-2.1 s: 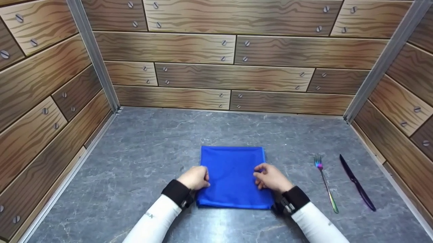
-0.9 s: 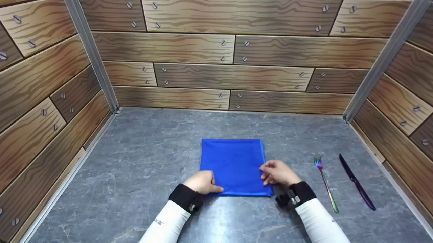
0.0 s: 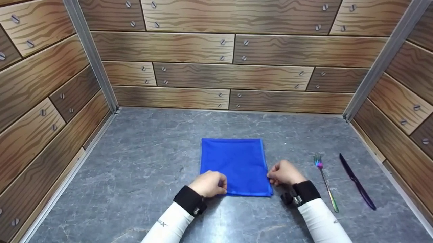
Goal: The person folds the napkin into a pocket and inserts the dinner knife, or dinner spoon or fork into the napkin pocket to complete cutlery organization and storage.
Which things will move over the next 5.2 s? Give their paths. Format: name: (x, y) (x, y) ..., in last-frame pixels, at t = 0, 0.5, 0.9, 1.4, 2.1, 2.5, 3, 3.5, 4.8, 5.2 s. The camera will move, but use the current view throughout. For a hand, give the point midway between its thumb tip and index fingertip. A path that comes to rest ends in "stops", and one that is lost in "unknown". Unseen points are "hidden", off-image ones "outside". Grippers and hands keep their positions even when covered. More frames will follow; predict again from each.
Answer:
left hand: (230, 194) (229, 195) (228, 191) (232, 188) (216, 176) (216, 174) (214, 171) (214, 171) (208, 171) (208, 171)
right hand: (273, 180) (253, 179) (246, 193) (249, 185) (264, 179) (266, 173) (266, 173) (267, 176) (271, 179) (270, 179)

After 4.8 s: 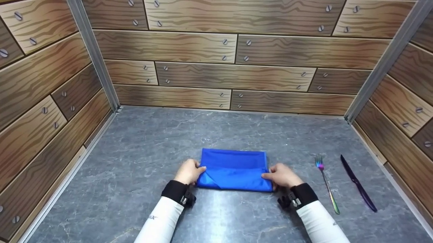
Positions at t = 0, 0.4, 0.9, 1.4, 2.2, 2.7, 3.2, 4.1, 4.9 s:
left hand: (209, 171) (209, 171) (208, 168) (218, 180) (217, 172) (218, 178) stops
right hand: (271, 179) (271, 179) (271, 179) (271, 179) (270, 177) (262, 168) (259, 174) (246, 155) (248, 160)

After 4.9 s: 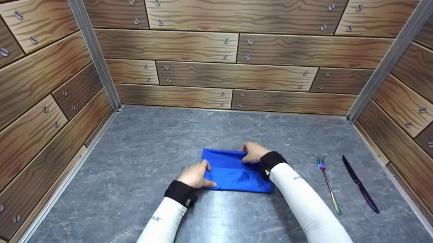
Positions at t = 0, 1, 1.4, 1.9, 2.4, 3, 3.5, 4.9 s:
blue cloth napkin: (236, 171) (234, 174) (233, 178) (233, 180) (233, 180) (233, 180) (234, 181) (234, 177)
left hand: (219, 179) (219, 179) (218, 183) (210, 162) (212, 174) (212, 180) (212, 181) (224, 176)
right hand: (249, 159) (251, 170) (251, 182) (252, 186) (252, 187) (253, 188) (269, 191) (254, 171)

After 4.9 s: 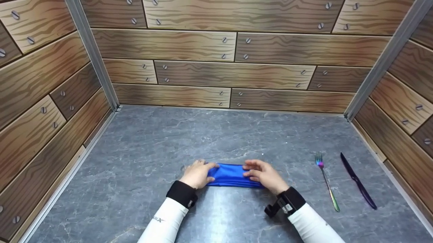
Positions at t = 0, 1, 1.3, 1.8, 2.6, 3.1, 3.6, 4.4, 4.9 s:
left hand: (223, 174) (222, 173) (222, 175) (214, 180) (218, 168) (215, 166) (218, 179) (212, 177) (212, 176)
right hand: (253, 169) (243, 166) (226, 173) (226, 175) (223, 176) (220, 174) (221, 169) (218, 178) (222, 180)

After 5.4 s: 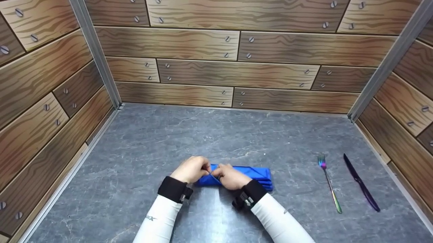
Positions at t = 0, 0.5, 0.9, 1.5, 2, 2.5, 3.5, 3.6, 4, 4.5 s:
left hand: (215, 174) (213, 171) (215, 172) (213, 171) (206, 172) (208, 176) (208, 173) (211, 172) (218, 182) (220, 180)
right hand: (223, 181) (225, 181) (228, 183) (224, 180) (219, 182) (221, 185) (221, 182) (221, 181) (222, 182) (259, 181)

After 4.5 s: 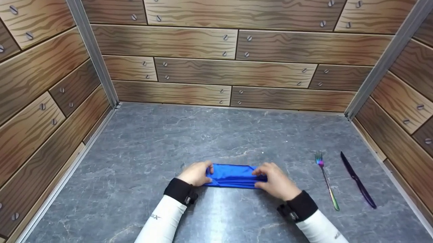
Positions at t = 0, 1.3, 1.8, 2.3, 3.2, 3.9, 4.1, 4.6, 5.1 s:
blue cloth napkin: (233, 176) (234, 176) (237, 171) (239, 169) (234, 176) stops
left hand: (218, 179) (219, 184) (218, 175) (219, 160) (212, 164) (220, 176) (220, 175) (221, 178) (230, 188)
right hand: (258, 180) (264, 185) (268, 177) (270, 168) (274, 162) (265, 168) (266, 165) (260, 174) (253, 161)

